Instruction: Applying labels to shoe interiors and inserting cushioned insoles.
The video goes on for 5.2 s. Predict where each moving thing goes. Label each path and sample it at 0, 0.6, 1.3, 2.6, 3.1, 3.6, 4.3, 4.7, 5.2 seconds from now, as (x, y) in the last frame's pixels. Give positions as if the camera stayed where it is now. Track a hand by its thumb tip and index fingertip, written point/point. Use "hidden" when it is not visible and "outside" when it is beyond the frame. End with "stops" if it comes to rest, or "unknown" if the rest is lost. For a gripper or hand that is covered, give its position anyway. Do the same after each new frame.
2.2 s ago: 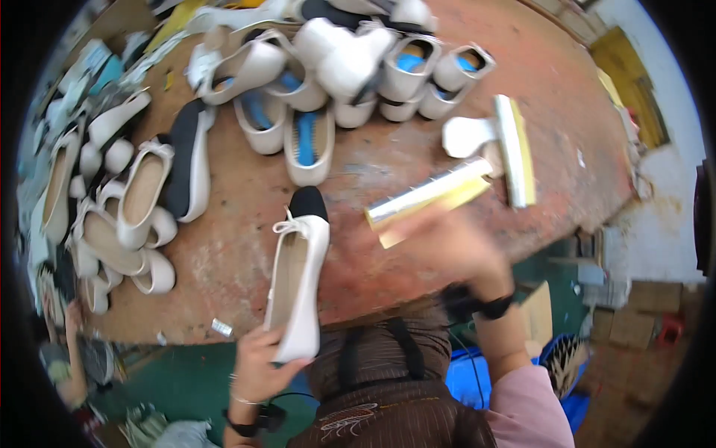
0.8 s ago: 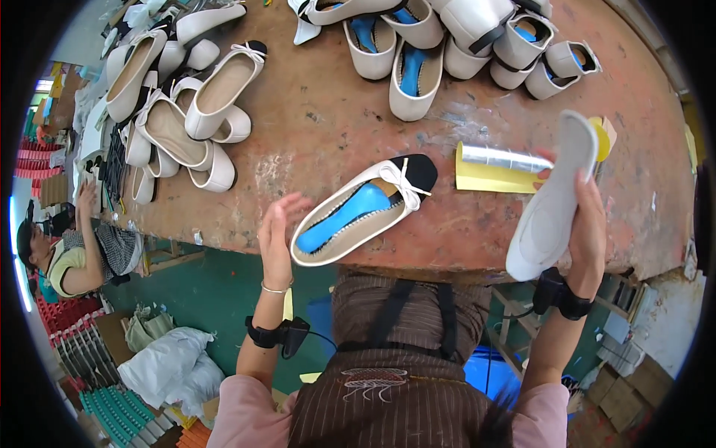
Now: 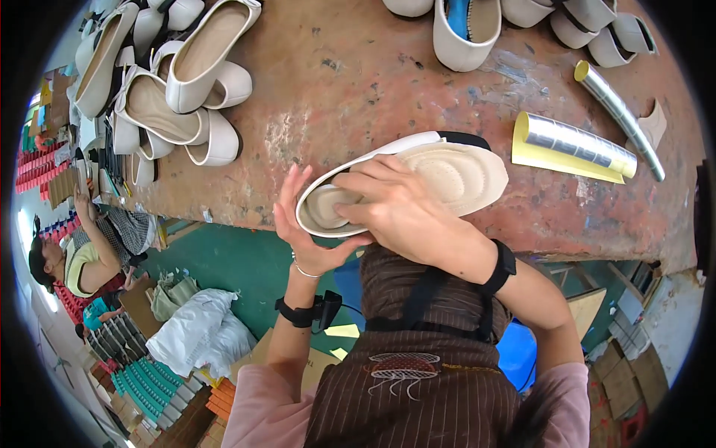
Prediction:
white ballet flat with black toe: (386, 179) (390, 183) (397, 176) (424, 150) (311, 138) (295, 137) stops
white ballet flat with black toe: (467, 31) (467, 31) (467, 31) (467, 31) (467, 31) (467, 3) (419, 200) (430, 200) (430, 203)
beige cushioned insole: (414, 185) (404, 187) (406, 169) (424, 168) (300, 143) (285, 146) stops
beige cushioned insole: (652, 123) (652, 123) (652, 123) (652, 123) (652, 123) hidden (522, 232) (443, 208) (447, 206)
left hand: (376, 242)/(270, 201) (371, 253)/(294, 180) (379, 234)/(344, 204) (433, 262)/(429, 230) (326, 231)/(312, 195) (480, 60)/(469, 33) (384, 237)/(367, 205) (396, 248)/(318, 184) (384, 235)/(365, 174)
right hand: (365, 231)/(350, 211) (361, 223)/(335, 204) (400, 187)/(390, 174) (414, 167)/(415, 120) (664, 151)/(664, 139) unknown

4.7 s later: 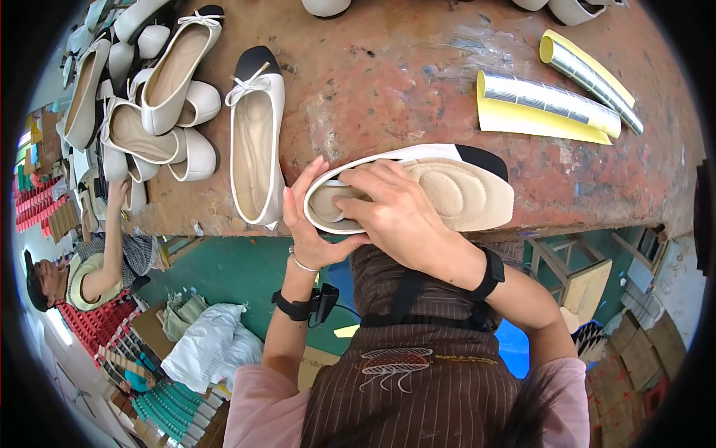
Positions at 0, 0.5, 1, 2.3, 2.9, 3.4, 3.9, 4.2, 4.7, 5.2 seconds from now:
white ballet flat with black toe: (397, 185) (399, 188) (405, 182) (461, 153) (303, 115) (238, 122) (240, 130) stops
beige cushioned insole: (416, 193) (421, 190) (423, 171) (455, 170) (291, 128) (233, 135) (239, 143) stops
large yellow sheet of silver labels: (546, 108) (546, 108) (546, 108) (546, 108) (546, 108) (520, 105) (509, 226) (490, 149) (499, 216) (431, 229)
left hand: (376, 238)/(284, 184) (360, 226)/(332, 168) (372, 218)/(355, 191) (441, 258)/(443, 225) (317, 252)/(307, 233) (261, 197)/(238, 167) (474, 176)/(490, 159) (487, 187)/(475, 118) (446, 235)/(464, 209) (473, 250)/(469, 236)
right hand: (362, 221)/(347, 203) (357, 230)/(335, 209) (422, 189)/(405, 168) (454, 160)/(458, 124) (574, 142)/(574, 126) (574, 134)/(581, 117) (571, 219)/(569, 218) (557, 208)/(561, 194) (563, 219)/(571, 195) (526, 250)/(530, 237)

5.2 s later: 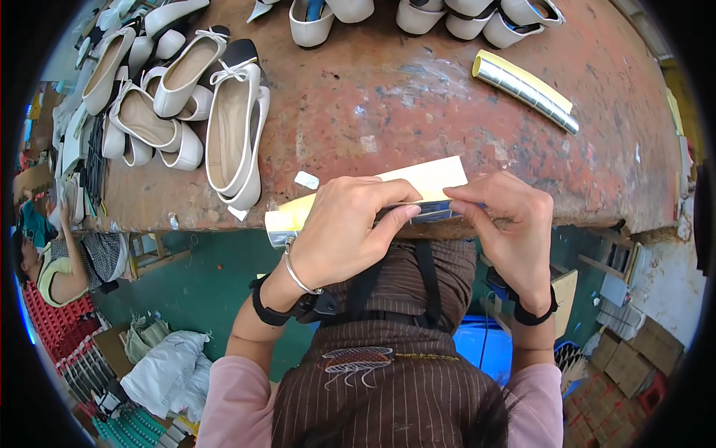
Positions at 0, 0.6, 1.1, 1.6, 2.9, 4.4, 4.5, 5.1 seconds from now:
large yellow sheet of silver labels: (375, 202) (364, 218) (379, 235) (381, 224) (389, 220) (408, 193) (408, 193) (408, 181)
left hand: (409, 209)/(406, 201) (408, 218)/(395, 217) (403, 214)/(400, 224) (403, 210)/(399, 216) (397, 226)/(406, 201) (403, 201)/(399, 192) (402, 202)/(398, 193) (406, 197)/(400, 194)
right hand: (457, 208)/(457, 193) (455, 216)/(457, 208) (458, 217)/(456, 195) (453, 226)/(472, 164) (427, 211)/(425, 189) (417, 197)/(396, 171) (417, 196)/(396, 170) (416, 194)/(403, 175)

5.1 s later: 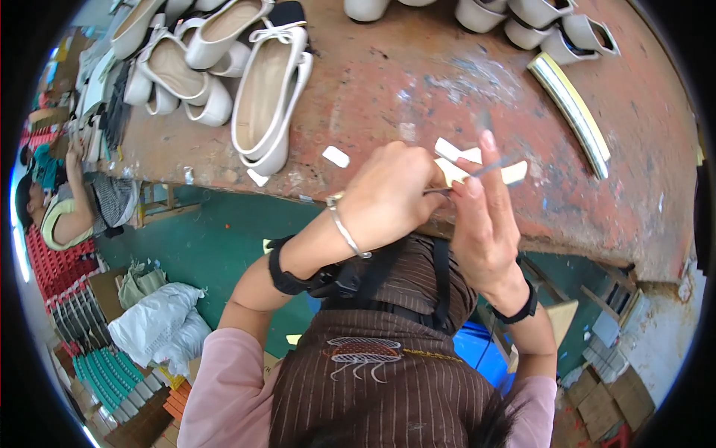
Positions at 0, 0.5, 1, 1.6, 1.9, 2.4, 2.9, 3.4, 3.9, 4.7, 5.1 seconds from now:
white ballet flat with black toe: (289, 112) (289, 112) (289, 112) (289, 112) (289, 112) (283, 88) (308, 112) (343, 151) (106, 72) (118, 49) (118, 49)
white ballet flat with black toe: (266, 84) (266, 84) (256, 73) (343, 148) (281, 105) outside stops
beige cushioned insole: hidden hidden (251, 93) (251, 93) (264, 90) (275, 87) (299, 96) hidden hidden hidden hidden
large yellow sheet of silver labels: (442, 179) (455, 175) (450, 227) (450, 227) (450, 227) (450, 227) (450, 227) (450, 227) (450, 227) (437, 177) (446, 185)
left hand: (438, 195)/(432, 190) (446, 191)/(446, 167) (266, 85)/(256, 80) (297, 170)/(332, 128) (242, 156)/(253, 109) (299, 123)/(287, 126) (334, 120)/(322, 125) (283, 189)/(341, 152) (92, 93)/(92, 70) (406, 217)/(407, 199) (410, 223)/(412, 205)
right hand: (450, 195)/(446, 175) (471, 186)/(509, 145) (482, 170)/(600, 88) (385, 169)/(283, 46) (462, 75)/(572, 3) (482, 140)/(532, 54) (419, 160)/(447, 39) (409, 176)/(393, 54) (478, 234)/(513, 138) (473, 214)/(492, 169) (451, 200)/(466, 152)

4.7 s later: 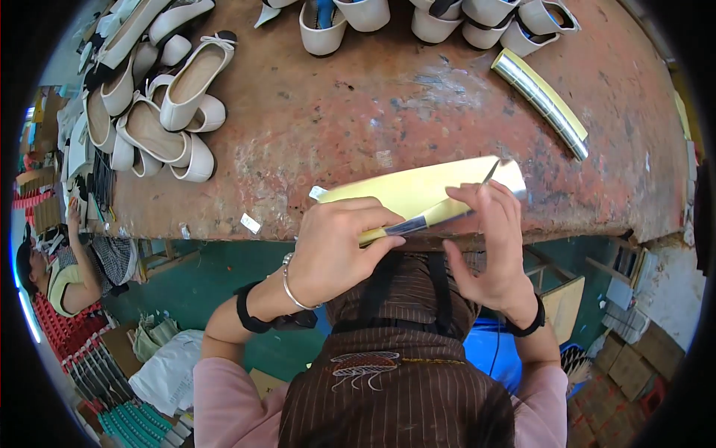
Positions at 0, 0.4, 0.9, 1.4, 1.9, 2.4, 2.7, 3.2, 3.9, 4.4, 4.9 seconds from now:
white ballet flat with black toe: outside outside outside outside outside (286, 98) (332, 152) (284, 185) (240, 139) stops
white ballet flat with black toe: (322, 28) (322, 28) (322, 28) (322, 28) (322, 28) (322, 28) (322, 28) (322, 28) (311, 20) (335, 156) (369, 151)
large yellow sheet of silver labels: (420, 199) (429, 206) (438, 180) (433, 198) (430, 74) stops
left hand: (396, 245)/(394, 228) (401, 250)/(400, 232) (414, 221)/(416, 205) (425, 208)/(431, 188) outside (184, 148)/(219, 107) (199, 220)/(235, 169) (216, 293)/(221, 272) (316, 43)/(300, 39) (246, 245)/(276, 204) (349, 252)/(348, 240)
right hand: (458, 231)/(467, 191) (434, 223)/(439, 181) (450, 200)/(461, 142) (455, 189)/(464, 157) (567, 177)/(616, 154) (486, 157)/(541, 62) (404, 160)/(475, 11) (474, 116)/(514, 79) (508, 175)/(517, 145) (411, 197)/(395, 109) (454, 70)/(437, 28)

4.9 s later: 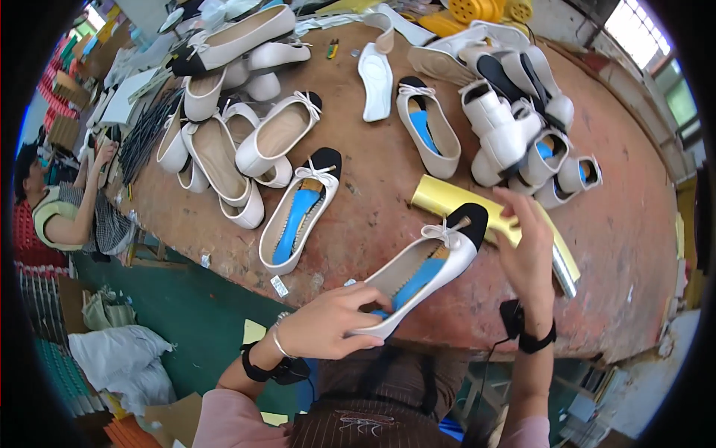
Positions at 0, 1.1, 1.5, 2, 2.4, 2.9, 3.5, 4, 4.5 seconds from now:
white ballet flat with black toe: (416, 272) (392, 271) (395, 262) (395, 262) (395, 262) (387, 279) (384, 285) stops
beige cushioned insole: (442, 65) (565, 286) (574, 362) (607, 444) (527, 408) (521, 357) (398, 294) (397, 291) (392, 289)
white-backed cushioned insole: hidden (438, 253) (475, 278) (551, 274) (526, 273) stops
left hand: (375, 344)/(375, 333) (375, 310)/(358, 295) (502, 293)/(527, 259) (566, 287)/(585, 266) (530, 301)/(554, 272) (344, 308)/(347, 297) (361, 321)/(301, 267) (361, 332)/(320, 263) (337, 292)/(334, 281)
right hand: (498, 226)/(499, 191) (623, 328)/(634, 286) (618, 399)/(644, 368) (615, 434)/(624, 428) (576, 388)/(573, 350) (548, 335)/(526, 316) (358, 314)/(348, 298) (357, 316)/(342, 299) (387, 306)/(373, 292)

